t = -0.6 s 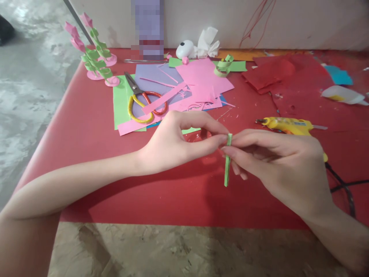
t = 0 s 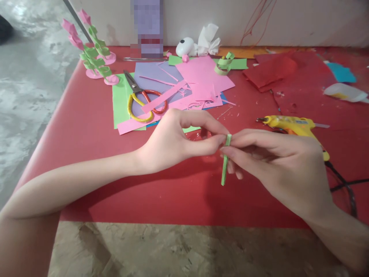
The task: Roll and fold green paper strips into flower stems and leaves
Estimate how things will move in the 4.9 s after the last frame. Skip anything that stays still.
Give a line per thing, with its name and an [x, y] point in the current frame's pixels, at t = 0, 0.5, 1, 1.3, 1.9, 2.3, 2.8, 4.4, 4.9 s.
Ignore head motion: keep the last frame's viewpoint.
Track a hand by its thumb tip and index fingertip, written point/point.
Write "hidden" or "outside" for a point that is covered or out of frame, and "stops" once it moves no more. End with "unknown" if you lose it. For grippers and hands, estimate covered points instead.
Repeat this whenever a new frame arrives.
thin green paper strip: [225, 159] [225, 158] [222, 158] [226, 162] [229, 165] [229, 164] [228, 165] [229, 163] [247, 165]
left hand: [223, 138]/[226, 144] [224, 138]/[228, 145] [218, 139]/[224, 146] [227, 139]/[227, 148] [236, 140]/[237, 142] [237, 139]/[232, 141] [232, 139]/[230, 140] [214, 122]/[201, 135] [233, 131]/[226, 141]
right hand: [219, 151]/[228, 156] [218, 151]/[227, 153] [215, 154]/[224, 157] [225, 153]/[225, 159] [229, 154]/[224, 156] [228, 155]/[224, 159] [228, 156]/[228, 157] [231, 150]/[224, 157] [242, 140]/[225, 150]

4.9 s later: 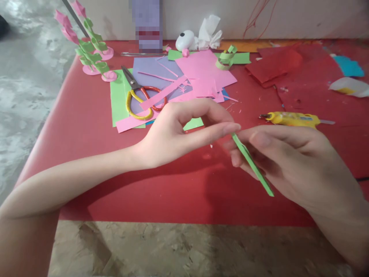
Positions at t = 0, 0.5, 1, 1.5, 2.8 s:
thin green paper strip: [251, 163] [287, 137] [263, 144] [261, 137] [275, 130]
left hand: [237, 128]/[229, 138] [229, 133]/[231, 144] [227, 146]/[231, 148] [228, 142]/[220, 142] [233, 139]/[256, 155]
right hand: [246, 137]/[228, 148] [273, 134]/[266, 140] [254, 139]/[249, 146] [242, 142]/[241, 138] [249, 136]/[255, 142]

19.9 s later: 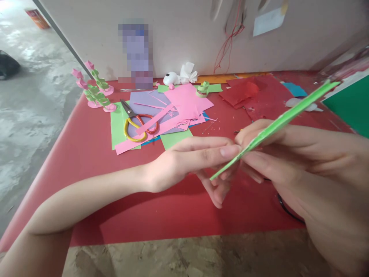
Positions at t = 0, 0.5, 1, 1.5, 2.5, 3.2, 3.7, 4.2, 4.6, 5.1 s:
thin green paper strip: [268, 132] [267, 132] [268, 126] [263, 132] [258, 139] [254, 138] [251, 144] [257, 143] [264, 136] [257, 141]
left hand: [247, 152]/[224, 181] [246, 149]/[224, 181] [243, 148]/[216, 175] [235, 154]/[211, 178] [251, 147]/[228, 178] [237, 153]/[215, 177] [234, 169]/[201, 183] [235, 157]/[212, 177] [255, 184]/[211, 180] [238, 150]/[223, 172]
right hand: [235, 149]/[229, 156] [234, 155]/[228, 159] [237, 151]/[231, 153] [244, 154]/[232, 148] [237, 152]/[224, 147] [239, 154]/[235, 162] [245, 156]/[235, 154] unknown

